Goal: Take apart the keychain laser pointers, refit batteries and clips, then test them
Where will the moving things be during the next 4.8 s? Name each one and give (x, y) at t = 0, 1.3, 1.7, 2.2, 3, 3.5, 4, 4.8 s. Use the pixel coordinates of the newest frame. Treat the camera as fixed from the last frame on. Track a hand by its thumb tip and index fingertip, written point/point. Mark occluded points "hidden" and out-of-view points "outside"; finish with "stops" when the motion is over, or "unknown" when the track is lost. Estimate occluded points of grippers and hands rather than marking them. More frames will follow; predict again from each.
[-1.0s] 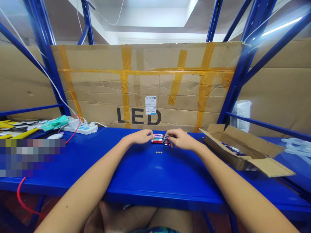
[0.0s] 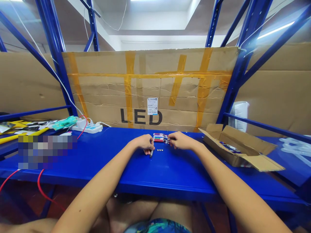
silver carabiner clip: hidden (164, 134) (162, 132) (162, 133) (163, 134) (166, 141) (169, 148) (170, 152)
left hand: (155, 150)/(153, 149) (163, 134)/(163, 135) (161, 133)/(161, 133) (160, 134)/(161, 132) (164, 136)/(163, 137) (155, 139)/(155, 139) (153, 145)/(153, 146) (154, 145)/(154, 147)
right hand: (172, 143)/(171, 145) (163, 137)/(163, 136) (163, 137)/(157, 133) (163, 135)/(156, 131) (164, 135)/(159, 134) (169, 142)/(169, 143) (170, 150)/(170, 150) (175, 154)/(174, 153)

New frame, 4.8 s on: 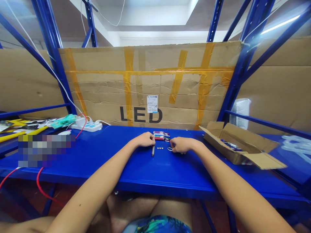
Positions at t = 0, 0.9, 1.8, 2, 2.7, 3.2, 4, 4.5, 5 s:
red laser pointer body: (159, 139) (162, 139) (164, 133) (163, 135) (160, 134) (154, 138) (151, 138) (153, 139) (157, 139)
left hand: (154, 143)/(154, 145) (161, 139)/(160, 140) (165, 136)/(167, 135) (163, 136)/(165, 137) (162, 133)/(161, 139) (153, 141)/(155, 142) (152, 141)/(153, 140) (154, 142)/(152, 142) (159, 144)/(156, 143)
right hand: (175, 152)/(174, 151) (172, 141)/(171, 141) (165, 136)/(168, 139) (164, 137)/(165, 140) (163, 136)/(161, 138) (165, 139)/(166, 143) (162, 138)/(162, 142) (160, 140)/(157, 143) (162, 140)/(161, 143)

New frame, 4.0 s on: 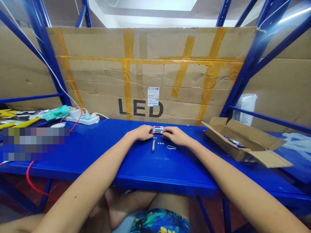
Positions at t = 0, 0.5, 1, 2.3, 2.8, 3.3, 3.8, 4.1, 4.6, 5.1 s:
red laser pointer body: (151, 133) (153, 134) (157, 134) (150, 130) (146, 137) (144, 141) (148, 146) (149, 145) stops
left hand: (152, 136)/(153, 135) (154, 137)/(152, 136) (159, 139)/(156, 138) (151, 129)/(149, 132) (149, 137)/(148, 137) (148, 140)/(146, 138) (151, 143)/(150, 139) stops
right hand: (163, 133)/(163, 137) (160, 135)/(157, 137) (163, 135)/(161, 138) (168, 132)/(169, 136) (168, 133)/(170, 137) (168, 134)/(169, 138) stops

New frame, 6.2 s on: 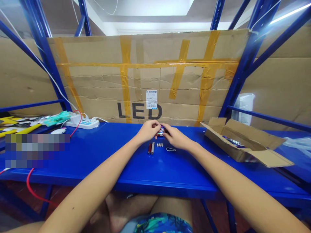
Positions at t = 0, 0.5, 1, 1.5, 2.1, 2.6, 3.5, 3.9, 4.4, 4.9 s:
red carabiner clip: (161, 127) (161, 125) (162, 126) (163, 127) (171, 142) (171, 142) (170, 146) stops
left hand: (161, 127)/(161, 129) (162, 126)/(161, 128) (163, 127)/(163, 127) (161, 129)/(162, 128) (150, 134)/(151, 133) (145, 139)/(148, 139) (148, 141)/(149, 143) (149, 141)/(150, 144) (149, 138)/(149, 141) (161, 135)/(161, 136)
right hand: (164, 133)/(157, 126) (163, 131)/(158, 130) (165, 130)/(160, 130) (166, 131)/(160, 126) (171, 142)/(171, 142) (174, 142)/(171, 142) (173, 144)/(169, 145) (172, 144)/(168, 145) (171, 144)/(167, 146) (172, 135)/(167, 136)

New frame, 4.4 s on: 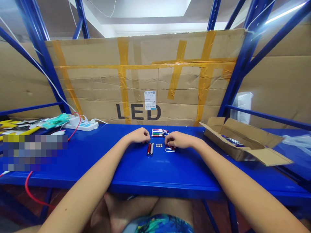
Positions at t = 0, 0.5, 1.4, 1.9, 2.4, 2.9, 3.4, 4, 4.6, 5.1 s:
red laser pointer body: (157, 136) (160, 135) (161, 129) (161, 132) (159, 135) (158, 137) (157, 136) (157, 137) (156, 135) (139, 142)
left hand: (148, 139)/(148, 142) (161, 135)/(160, 136) (163, 130)/(163, 130) (161, 130)/(161, 134) (157, 139)/(157, 140) (156, 139)/(158, 141) (159, 138)/(156, 139) (159, 141)/(156, 142) (160, 139)/(156, 139) (145, 140)/(143, 140)
right hand: (170, 144)/(166, 146) (171, 136)/(166, 137) (164, 130)/(164, 129) (165, 132)/(164, 132) (167, 137)/(167, 137) (167, 139)/(167, 139) (165, 135)/(165, 135) (163, 138)/(163, 138) (163, 137)/(164, 137) (166, 137)/(166, 137)

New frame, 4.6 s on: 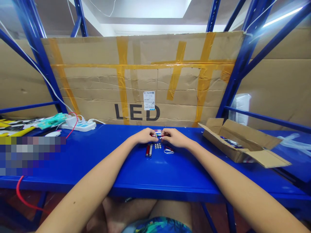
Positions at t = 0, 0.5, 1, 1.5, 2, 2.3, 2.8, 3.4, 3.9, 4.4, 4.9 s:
red laser pointer body: (155, 136) (137, 143) (138, 145) (144, 150) stops
red carabiner clip: hidden hidden hidden hidden (164, 137) (161, 133) (159, 130) (160, 130) (169, 143) (169, 145) (170, 146)
left hand: (159, 140)/(155, 140) (144, 141)/(142, 141) (142, 143)/(141, 142) (147, 148)/(146, 144) (145, 143)/(145, 142) (162, 136)/(161, 133) (158, 131)/(159, 131) (160, 133)/(161, 132) (145, 138)/(147, 137) (144, 141)/(145, 143) (144, 143)/(145, 145)
right hand: (163, 138)/(163, 138) (165, 138)/(166, 138) (165, 139)/(165, 140) (165, 140)/(166, 141) (163, 139)/(165, 140) (159, 135)/(161, 135) (159, 133)/(154, 133) (160, 131)/(157, 131) (170, 146)/(169, 145) (172, 145)/(169, 145) (173, 145)/(169, 145)

